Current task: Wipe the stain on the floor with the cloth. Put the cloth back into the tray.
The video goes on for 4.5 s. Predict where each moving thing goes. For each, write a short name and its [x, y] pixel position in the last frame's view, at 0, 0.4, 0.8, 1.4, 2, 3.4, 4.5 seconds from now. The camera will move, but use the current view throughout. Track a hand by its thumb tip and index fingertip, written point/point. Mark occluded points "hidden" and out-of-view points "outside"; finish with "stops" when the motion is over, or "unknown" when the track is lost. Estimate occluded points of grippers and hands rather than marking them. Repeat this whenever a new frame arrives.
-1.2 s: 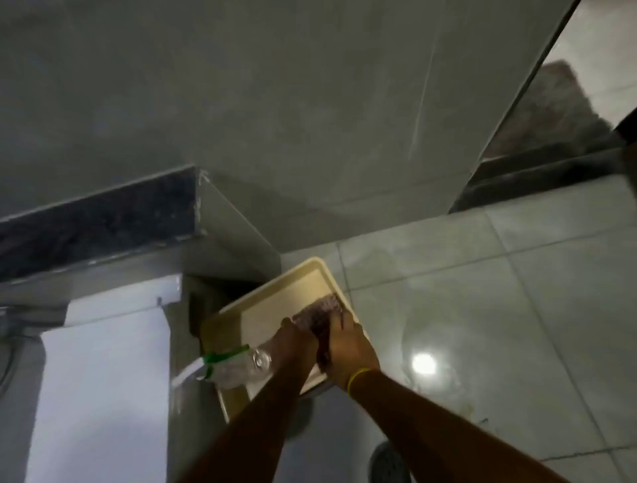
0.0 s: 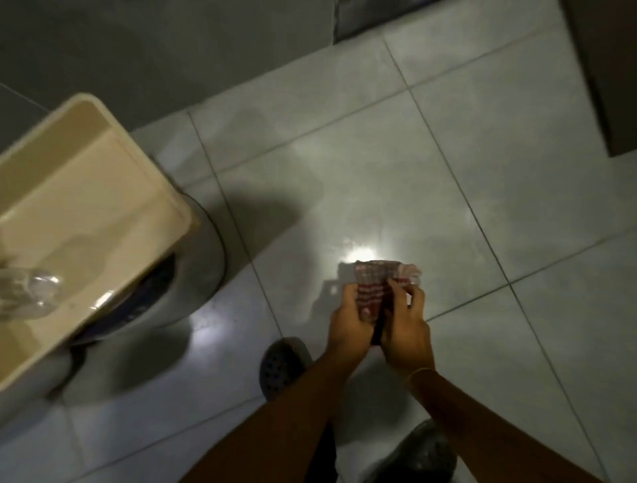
red checkered cloth: [381, 289] [397, 319] [398, 292] [385, 334] [364, 330] [367, 358] [117, 213]
left hand: [361, 293]/[380, 302] [348, 335]/[334, 309] [348, 337]/[330, 307] [349, 335]/[324, 304] [345, 330]/[322, 302] [363, 341]/[366, 335] [145, 250]/[119, 215]
right hand: [381, 293]/[388, 282] [385, 338]/[401, 314] [388, 312]/[401, 286] [371, 353]/[385, 330] [354, 358]/[364, 324] [373, 344]/[387, 326] [136, 226]/[144, 208]

